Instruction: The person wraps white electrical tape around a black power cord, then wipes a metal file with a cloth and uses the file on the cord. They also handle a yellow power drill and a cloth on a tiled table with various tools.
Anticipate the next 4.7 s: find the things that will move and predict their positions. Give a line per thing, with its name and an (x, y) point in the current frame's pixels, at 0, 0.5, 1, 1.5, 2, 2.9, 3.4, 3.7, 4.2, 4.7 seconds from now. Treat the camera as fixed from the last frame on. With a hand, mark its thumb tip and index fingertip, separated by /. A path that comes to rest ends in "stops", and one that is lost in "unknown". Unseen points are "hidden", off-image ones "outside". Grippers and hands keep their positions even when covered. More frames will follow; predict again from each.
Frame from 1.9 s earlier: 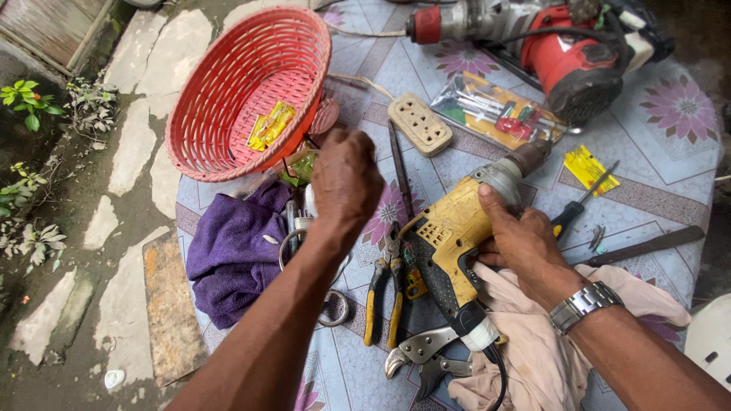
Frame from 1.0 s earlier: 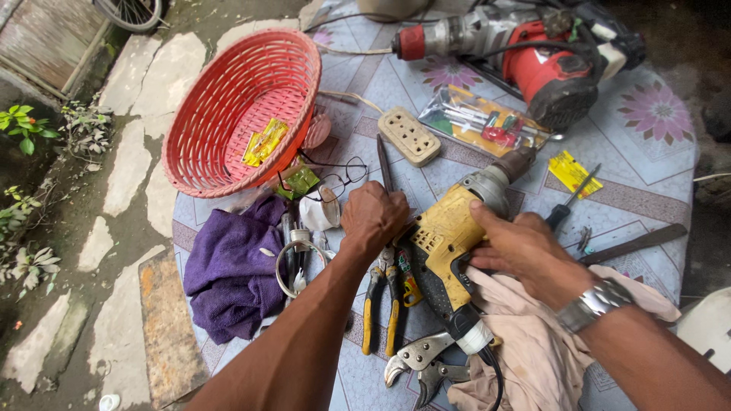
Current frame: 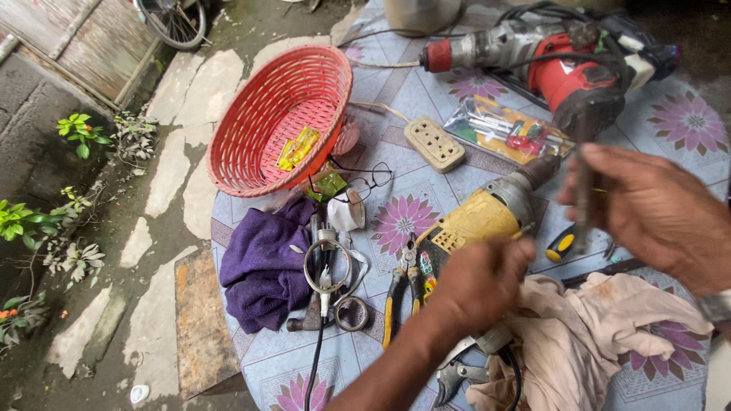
pointed steel chisel bit: (584, 183) (654, 219) (641, 226) (589, 201) (536, 191) hidden hidden (526, 210) (468, 141) (508, 141)
beige cloth: (577, 337) (572, 344) (498, 323) (518, 331) (528, 329) (469, 278) (489, 260) (470, 269) (500, 277) (504, 294)
left hand: (539, 255)/(532, 265) (555, 336)/(558, 346) (410, 240)/(478, 244) (449, 240)/(499, 242) (511, 245)/(528, 245) (427, 126)/(443, 136) (469, 160)/(480, 182) (440, 166)/(468, 173) (480, 186)/(489, 199) (507, 197)/(522, 215)
right hand: (592, 147)/(571, 165) (658, 209)/(637, 210) (653, 199)/(624, 212) (594, 233)/(571, 211) (529, 234)/(516, 205) (492, 269)/(493, 272) (520, 263)/(497, 244) (543, 230)/(532, 230) (508, 226)/(488, 219) (509, 124)/(509, 143)

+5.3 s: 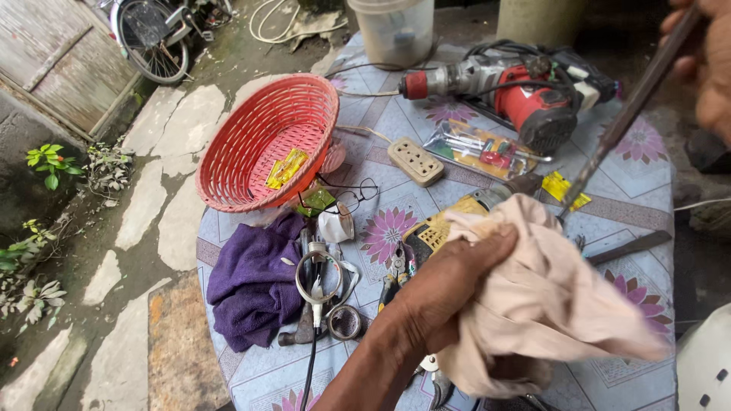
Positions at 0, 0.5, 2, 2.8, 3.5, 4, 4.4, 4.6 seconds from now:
pointed steel chisel bit: (632, 108) (580, 122) (361, 221) (321, 223) (464, 90) (499, 163) (481, 174) (460, 192)
beige cloth: (543, 291) (563, 304) (525, 360) stops
purple cloth: (254, 280) (254, 280) (231, 272) (236, 282) (106, 196) (401, 330) (432, 309) (421, 314)
left hand: (526, 238)/(551, 259) (458, 212)/(533, 224) (285, 251)/(290, 259) (220, 276)/(220, 275) (115, 157)/(172, 184) (390, 214)/(383, 213) (408, 222)/(401, 233) (428, 228)/(420, 216)
right hand: outside/(683, 19) (695, 66)/(668, 82) (418, 197)/(410, 200) (385, 212)/(371, 213) (467, 157)/(457, 147) (532, 208)/(517, 200) (539, 220)/(510, 216) (524, 230)/(500, 224)

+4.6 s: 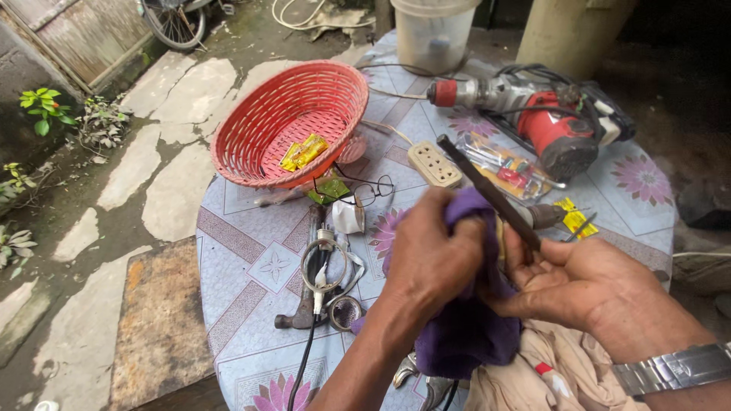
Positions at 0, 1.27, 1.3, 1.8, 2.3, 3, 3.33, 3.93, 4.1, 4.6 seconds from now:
pointed steel chisel bit: (489, 193) (528, 100) (525, 99) (564, 89) (550, 157) (552, 143) (543, 145) (584, 140) (591, 119) (607, 167)
purple cloth: (468, 297) (490, 248) (490, 251) (481, 249) (453, 235) (461, 243) (463, 253) (454, 241) (460, 242) (463, 256)
left hand: (473, 219)/(460, 208) (426, 243)/(407, 265) (423, 224)/(408, 250) (441, 198)/(440, 225) (394, 152)/(394, 155) (372, 161)/(396, 188) (415, 205)/(419, 220) (359, 167)/(376, 179) (356, 183)/(375, 200) (461, 161)/(474, 149)
right hand: (547, 238)/(524, 229) (618, 127)/(582, 126) (612, 124)/(575, 124) (579, 115)/(546, 119) (601, 153)/(576, 159) (623, 171)/(593, 172) (615, 177)/(582, 174) (646, 182)/(622, 174) (657, 167)/(630, 158) (587, 111)/(561, 126)

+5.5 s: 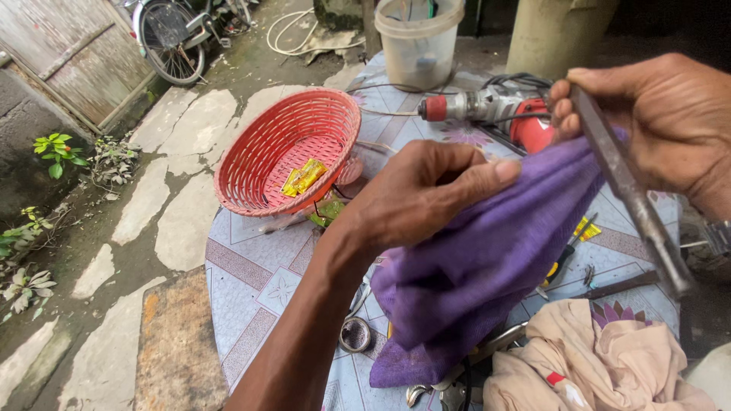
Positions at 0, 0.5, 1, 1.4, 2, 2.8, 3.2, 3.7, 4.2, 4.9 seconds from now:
pointed steel chisel bit: (626, 186) (619, 192) (557, 149) (431, 169) (433, 193) (450, 204) (442, 187) (429, 175) (489, 196) (498, 177)
purple cloth: (480, 257) (495, 261) (455, 272) (475, 280) (470, 287) (476, 293) (471, 294) (463, 300) (494, 305) (497, 301)
left hand: (515, 170)/(501, 200) (458, 200)/(449, 229) (406, 217)/(419, 210) (467, 192)/(478, 187) (455, 227)/(474, 230) (462, 242)/(484, 246) (464, 226)/(490, 234) (444, 210)/(460, 221) (494, 234)/(507, 262) (496, 213)/(524, 224)
right hand: (576, 66)/(561, 91) (614, 108)/(597, 124) (664, 151)/(629, 155) (522, 232)/(506, 232) (485, 258)/(472, 272) (493, 281)/(483, 298) (481, 266)/(477, 267) (482, 237)/(481, 243) (481, 167)/(485, 176) (505, 150)/(491, 158)

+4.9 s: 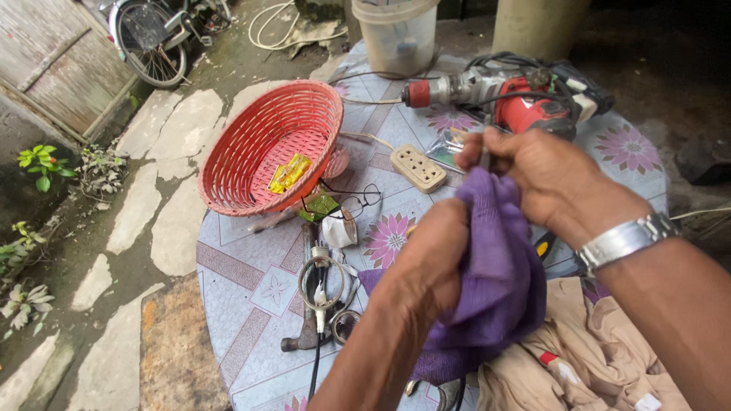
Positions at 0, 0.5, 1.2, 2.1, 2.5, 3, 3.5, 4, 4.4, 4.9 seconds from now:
pointed steel chisel bit: (485, 154) (557, 147) (486, 133) (578, 146) (556, 160) (499, 160) (481, 164) (467, 181) stops
flat steel chisel bit: (631, 264) (631, 264) (631, 264) (631, 264) (631, 264) (631, 264) (631, 264) (631, 264) (594, 249) (631, 218)
purple cloth: (485, 280) (480, 276) (481, 271) (458, 285) (458, 300) (464, 304) (454, 292) (436, 288) (442, 285) (445, 289)
left hand: (483, 191)/(511, 200) (458, 206)/(488, 212) (484, 162)/(506, 175) (482, 229)/(509, 234) (474, 239)/(496, 242) (484, 248)/(505, 252) (465, 235)/(483, 238) (429, 222)/(443, 222) (452, 221)/(467, 222) (457, 223)/(468, 223)
right hand: (492, 126)/(478, 135) (570, 62)/(543, 75) (494, 135)/(468, 148) (673, 129)/(651, 139) (625, 166)/(615, 169) (545, 158)/(541, 160) (525, 159)/(516, 163) (619, 229)/(624, 245) (598, 264)/(600, 280) (629, 191)/(629, 214)

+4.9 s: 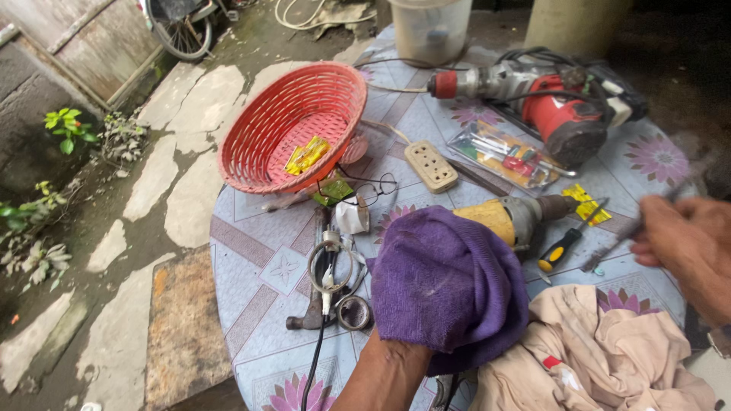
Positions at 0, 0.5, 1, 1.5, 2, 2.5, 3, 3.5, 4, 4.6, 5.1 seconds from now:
flat steel chisel bit: (643, 221) (527, 212) (450, 164) (438, 193) (427, 219) (433, 228) (465, 218) (457, 224) (449, 229) (424, 141) (466, 162)
purple cloth: (450, 285) (443, 286) (431, 273) (416, 281) (404, 263) (409, 274) (426, 271) (423, 260) (421, 257) (439, 268) (445, 274)
left hand: (465, 220)/(477, 220) (462, 233)/(453, 219) (449, 196)/(438, 176) (395, 176)/(401, 183) (382, 163)/(392, 173) (400, 186)/(410, 200) (426, 185)/(435, 204) (423, 177)/(427, 178) (400, 160)/(411, 164) (424, 179)/(428, 188) (446, 171)/(464, 190)
right hand: (647, 195)/(645, 219) (495, 202)/(504, 211) (437, 185)/(451, 189) (423, 208)/(424, 217) (425, 211)/(420, 230) (432, 221)/(424, 242) (456, 207)/(447, 225) (455, 219)/(448, 242) (446, 224)/(437, 244) (454, 177)/(456, 201) (463, 144)/(452, 150)

